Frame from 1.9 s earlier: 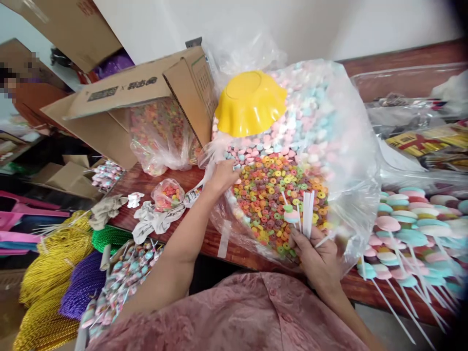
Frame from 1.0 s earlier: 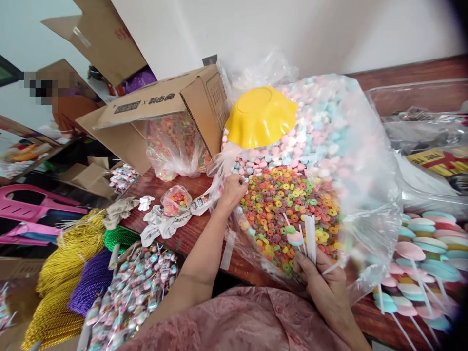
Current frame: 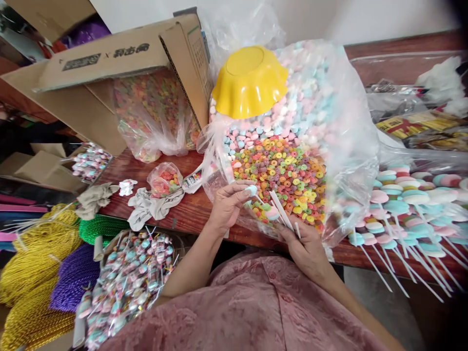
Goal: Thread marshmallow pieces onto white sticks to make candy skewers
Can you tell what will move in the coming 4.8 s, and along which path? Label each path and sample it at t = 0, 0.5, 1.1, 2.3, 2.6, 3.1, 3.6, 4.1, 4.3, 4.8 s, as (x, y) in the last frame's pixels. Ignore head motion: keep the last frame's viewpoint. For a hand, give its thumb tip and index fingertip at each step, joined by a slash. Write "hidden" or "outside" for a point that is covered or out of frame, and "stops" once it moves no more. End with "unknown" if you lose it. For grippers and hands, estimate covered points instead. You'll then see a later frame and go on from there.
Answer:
bunch of white sticks: (282, 212) (281, 212) (280, 213) (277, 210) (277, 210) (281, 212) (314, 202) (315, 206) (302, 204) (306, 205)
candy skewer with three marshmallows: (271, 213) (271, 212) (270, 211) (269, 211) (268, 214) (273, 215) (301, 201) (301, 203) (290, 200) (294, 201)
blue marshmallow: (252, 190) (253, 190) (253, 187) (257, 190) (260, 193) (271, 202) (297, 193) (296, 196) (286, 195) (290, 195)
left hand: (253, 193)/(249, 191) (254, 191)/(249, 186) (253, 190)/(250, 183) (256, 197)/(261, 193) (256, 200)/(263, 198) (266, 211)/(276, 210) (263, 190)/(268, 181) (274, 180)/(277, 175) (264, 182)/(266, 175) (259, 185)/(271, 181)
right hand: (278, 227)/(277, 234) (279, 228)/(280, 238) (279, 225)/(280, 236) (275, 223)/(275, 233) (272, 224)/(273, 239) (275, 225)/(276, 239) (302, 216)/(301, 230) (309, 220)/(310, 235) (303, 219)/(295, 223) (305, 219)/(298, 221)

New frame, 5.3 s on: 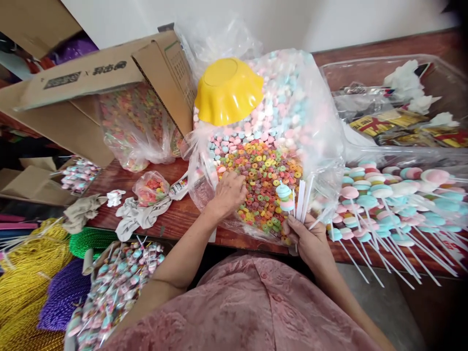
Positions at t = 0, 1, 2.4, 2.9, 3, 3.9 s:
bunch of white sticks: (303, 201) (271, 212) (269, 206) (299, 198) (295, 195) (269, 203)
candy skewer with three marshmallows: (286, 199) (261, 206) (259, 202) (281, 197) (278, 194) (259, 199)
blue marshmallow: (284, 192) (257, 201) (255, 197) (280, 189) (276, 187) (255, 195)
left hand: (242, 185)/(244, 185) (244, 199)/(243, 196) (242, 200)/(249, 193) (178, 175)/(182, 171) (158, 180)/(160, 180) (246, 190)/(247, 187)
right hand: (287, 216)/(287, 226) (275, 226)/(268, 229) (267, 221)/(265, 227) (278, 214)/(281, 223) (278, 213)/(282, 222) (271, 216)/(261, 214)

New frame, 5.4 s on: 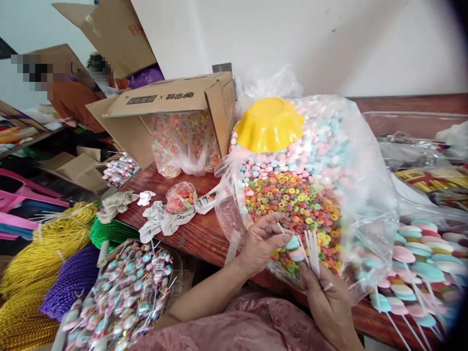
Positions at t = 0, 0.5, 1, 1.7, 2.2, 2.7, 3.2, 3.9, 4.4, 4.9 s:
bunch of white sticks: (313, 253) (337, 238) (329, 248) (343, 237) (315, 245) (321, 244) (306, 269) (317, 264) (305, 265) (301, 261)
candy skewer with three marshmallows: (295, 250) (319, 237) (314, 242) (320, 231) (297, 241) (301, 240) (292, 261) (296, 259) (286, 256) (286, 247)
blue marshmallow: (292, 244) (317, 231) (310, 238) (318, 225) (292, 235) (300, 234) (288, 256) (289, 253) (281, 250) (282, 244)
pink marshmallow: hidden hidden hidden (277, 194) (286, 248) (286, 247) (268, 236) (273, 238) (268, 230) (271, 228)
small red candy ring: (287, 236) (313, 225) (306, 232) (316, 218) (287, 231) (298, 227) hidden hidden hidden hidden
left hand: (292, 238)/(284, 217) (252, 175)/(255, 176) (252, 169)/(252, 171) (278, 191)/(277, 187) (288, 247)/(286, 239) (295, 256)/(289, 238) (281, 248)/(271, 233) (275, 241)/(278, 239) (272, 236)/(263, 226) (268, 224)/(270, 218)
right hand: (300, 265)/(295, 270) (321, 251)/(322, 272) (318, 257)/(308, 257) (316, 244)/(313, 257) (291, 253)/(289, 250) (292, 254)/(291, 260) (304, 281)/(297, 291) (310, 278)/(305, 287) (299, 273)/(298, 290) (299, 273)/(291, 275)

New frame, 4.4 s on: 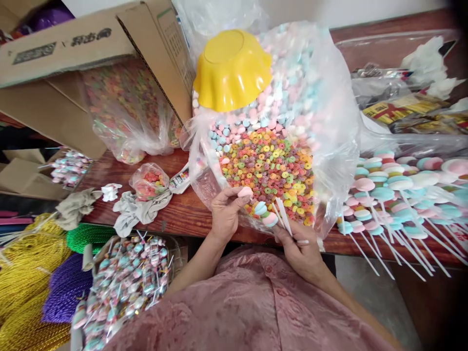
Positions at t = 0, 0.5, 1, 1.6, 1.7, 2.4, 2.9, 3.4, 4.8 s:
bunch of white sticks: (283, 216) (280, 214) (296, 218) outside outside (305, 202) (264, 246) (347, 196) (282, 208)
candy skewer with three marshmallows: (265, 214) (265, 205) (284, 205) outside outside hidden hidden hidden hidden
blue marshmallow: (260, 209) (262, 203) (278, 203) hidden hidden hidden hidden hidden hidden
pink marshmallow: (246, 193) (247, 190) (266, 196) hidden hidden hidden hidden hidden hidden
left hand: (250, 198)/(241, 191) (243, 188)/(246, 181) (265, 195)/(269, 191) (266, 203)/(267, 198) (257, 199)/(259, 194) (231, 173)/(236, 172) (220, 182)/(224, 178) (224, 165)/(226, 170) (247, 170)/(242, 162)
right hand: (278, 225)/(279, 239) (279, 224)/(272, 228) (297, 227)/(286, 228) outside/(452, 207) outside (288, 206)/(281, 197) (282, 229)/(275, 237) (309, 200)/(307, 200) (277, 212)/(262, 202)

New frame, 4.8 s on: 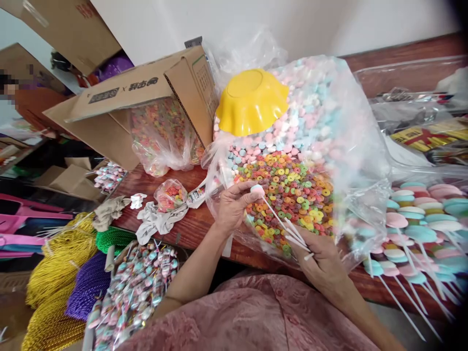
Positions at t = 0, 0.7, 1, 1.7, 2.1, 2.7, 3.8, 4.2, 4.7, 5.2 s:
bunch of white sticks: (296, 237) (282, 247) (282, 245) (313, 238) (312, 233) (302, 239) (287, 235) (293, 241) (282, 242) (295, 236)
candy skewer with two marshmallows: (276, 216) (272, 231) (280, 232) (287, 225) (294, 218) (288, 219) (279, 215) (279, 220) (275, 223) (281, 222)
pale pink and blue marshmallow: (257, 192) (266, 212) (279, 221) (289, 229) (294, 219) (288, 220) (280, 217) (280, 221) (276, 223) (283, 223)
dark candy ring: hidden hidden hidden hidden hidden hidden hidden (258, 204) (260, 210) (276, 218)
left hand: (260, 196)/(256, 186) (267, 217)/(271, 213) (275, 228)/(282, 221) (290, 241)/(294, 237) (253, 186)/(251, 191) (257, 183)/(260, 186) (257, 195)/(259, 196) (259, 205)/(256, 201) (264, 215)/(265, 211) (282, 216)/(281, 213)
right hand: (291, 241)/(275, 228) (285, 253)/(269, 249) (276, 252)/(266, 257) (294, 245)/(283, 236) (301, 240)/(292, 230) (303, 246)/(288, 233) (299, 244)/(282, 228) (301, 245)/(278, 230) (297, 249)/(276, 231) (288, 238)/(275, 228)

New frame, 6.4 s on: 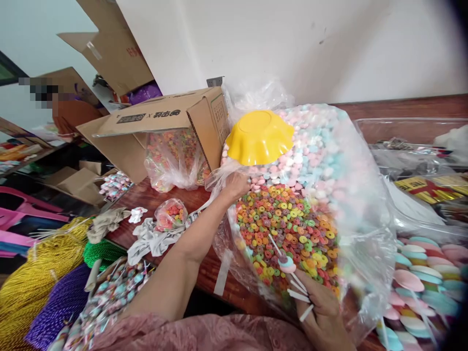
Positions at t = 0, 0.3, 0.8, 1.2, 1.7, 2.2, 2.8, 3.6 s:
bunch of white sticks: (300, 292) (306, 299) (287, 308) (278, 295) (279, 295) (280, 294) (343, 275) (299, 296)
candy skewer with two marshmallows: (286, 262) (290, 265) (278, 271) (274, 269) (272, 269) (273, 267) (321, 249) (289, 262)
pale pink and blue marshmallow: (287, 265) (292, 267) (281, 274) (276, 273) (274, 271) (275, 271) (324, 258) (293, 270)
blue marshmallow: hidden (251, 207) (253, 238) (253, 241) (255, 243) (261, 245) (316, 238) (281, 251)
dark candy ring: (283, 258) (287, 260) (275, 267) (271, 266) hidden hidden (320, 249) (288, 262)
left hand: (246, 184)/(249, 179) (254, 209)/(252, 199) (259, 246)/(250, 231) (259, 251)/(251, 238) (257, 251)/(259, 252) (263, 253)/(266, 241) (268, 221)/(272, 224) (268, 236)/(265, 232)
right hand: (297, 290)/(286, 270) (301, 296)/(286, 275) (298, 305)/(276, 281) (296, 303)/(274, 280) (287, 299)/(268, 275) (285, 296)/(268, 275) (325, 282)/(314, 277) (309, 301)/(290, 276)

